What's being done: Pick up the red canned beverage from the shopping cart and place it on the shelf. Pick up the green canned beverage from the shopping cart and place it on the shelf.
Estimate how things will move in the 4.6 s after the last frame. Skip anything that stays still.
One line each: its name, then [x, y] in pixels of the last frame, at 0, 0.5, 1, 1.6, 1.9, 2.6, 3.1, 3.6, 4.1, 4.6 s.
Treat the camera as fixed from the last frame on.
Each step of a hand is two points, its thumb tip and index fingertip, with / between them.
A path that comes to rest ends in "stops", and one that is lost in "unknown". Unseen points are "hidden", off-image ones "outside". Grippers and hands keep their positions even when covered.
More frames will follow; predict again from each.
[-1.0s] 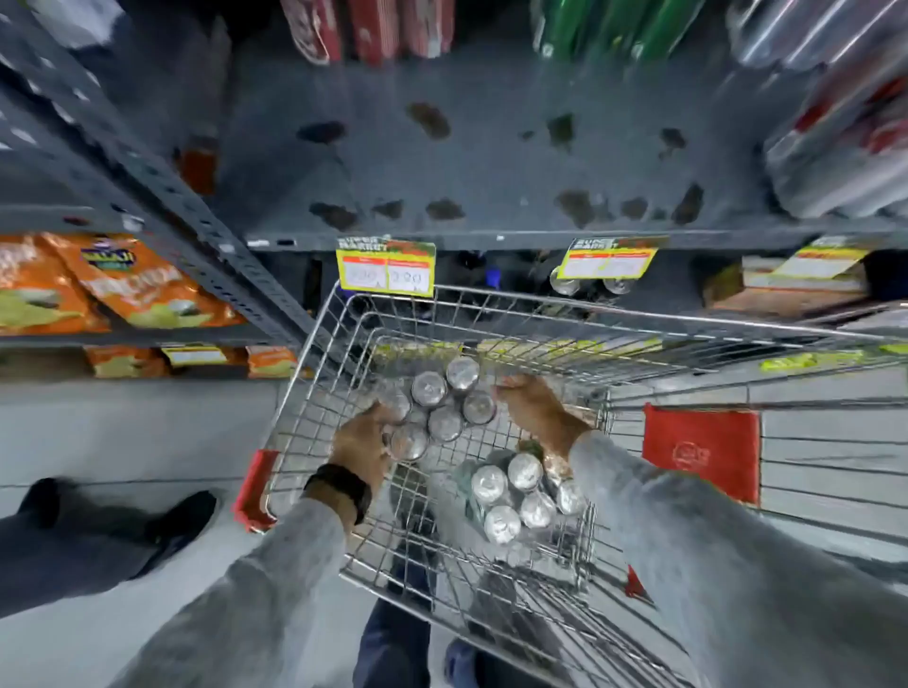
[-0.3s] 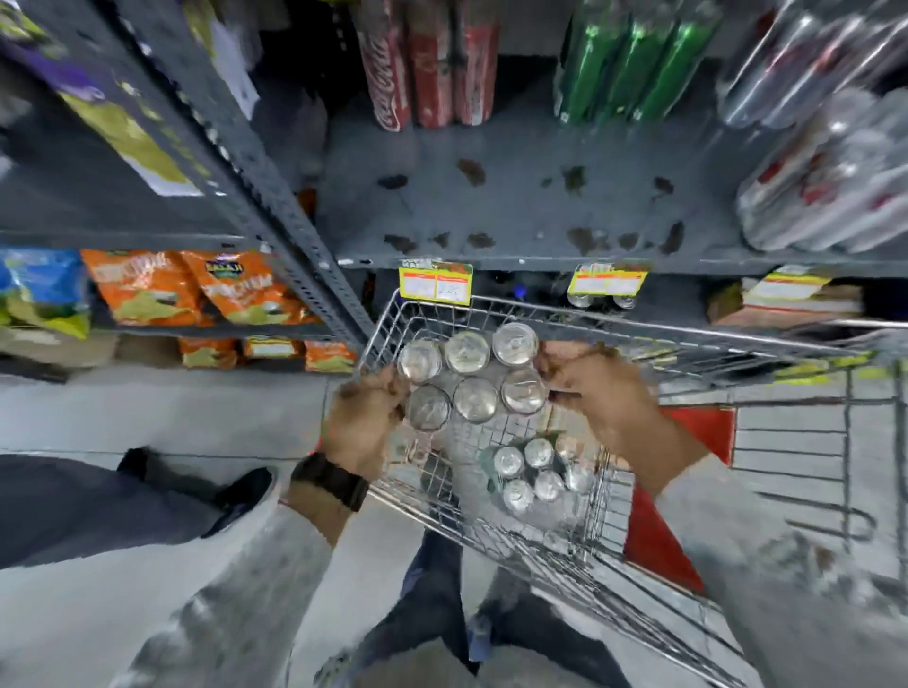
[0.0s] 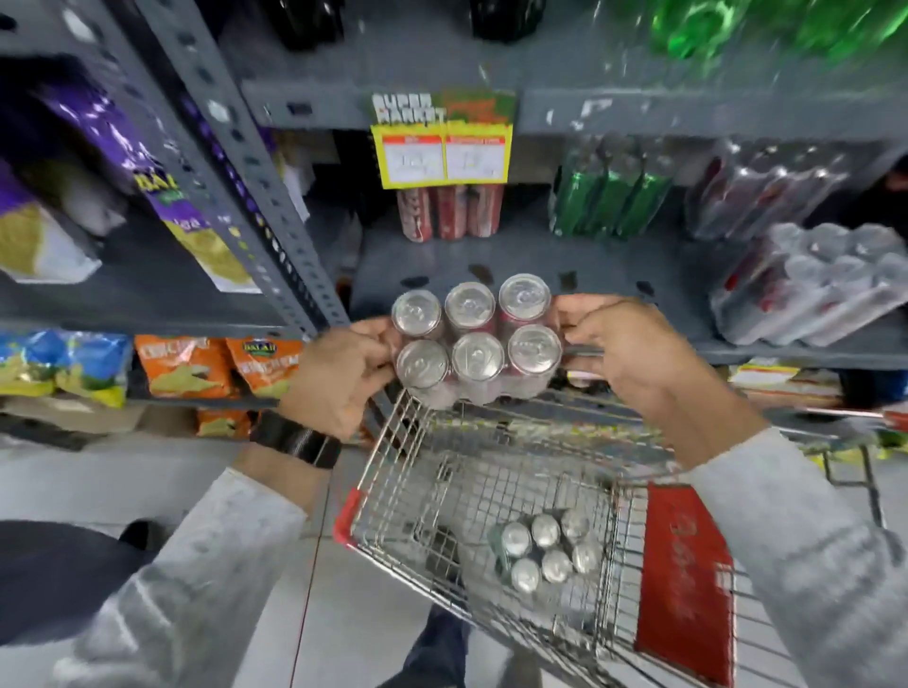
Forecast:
six-pack of red cola cans: [474, 338] [463, 275] [436, 274] stops
six-pack of green cans: [546, 550] [546, 550] [546, 550] [550, 552] [553, 546] [653, 362] [644, 274] [631, 273] [638, 279] [641, 282]
left hand: [388, 366]/[408, 340] [394, 265]/[399, 254] [403, 357]/[408, 345] [507, 516]/[525, 534] [505, 533]/[515, 540] [528, 290]/[564, 328] [586, 235]/[593, 236] [577, 266]/[551, 262] [589, 260]/[587, 268] [596, 257]/[591, 270]
right hand: [568, 341]/[541, 312] [524, 258]/[510, 246] [574, 369]/[566, 336] [593, 501]/[582, 523] [599, 504]/[591, 518] [758, 318]/[751, 345] [716, 219]/[700, 228] [694, 232]/[670, 245] [704, 256]/[674, 256] [704, 263]/[682, 259]

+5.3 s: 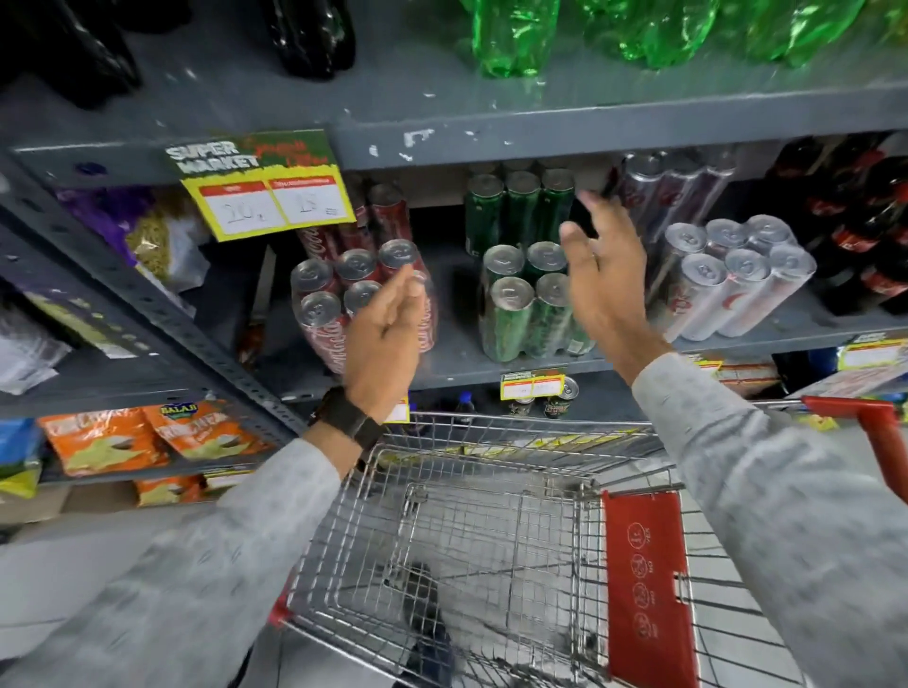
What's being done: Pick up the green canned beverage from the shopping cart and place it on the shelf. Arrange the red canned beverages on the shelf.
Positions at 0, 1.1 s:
six-pack of red cola cans: [348, 298] [395, 316]
left hand: [422, 289]/[416, 266] [289, 301]/[317, 314]
right hand: [571, 226]/[578, 195] [410, 289]/[415, 273]

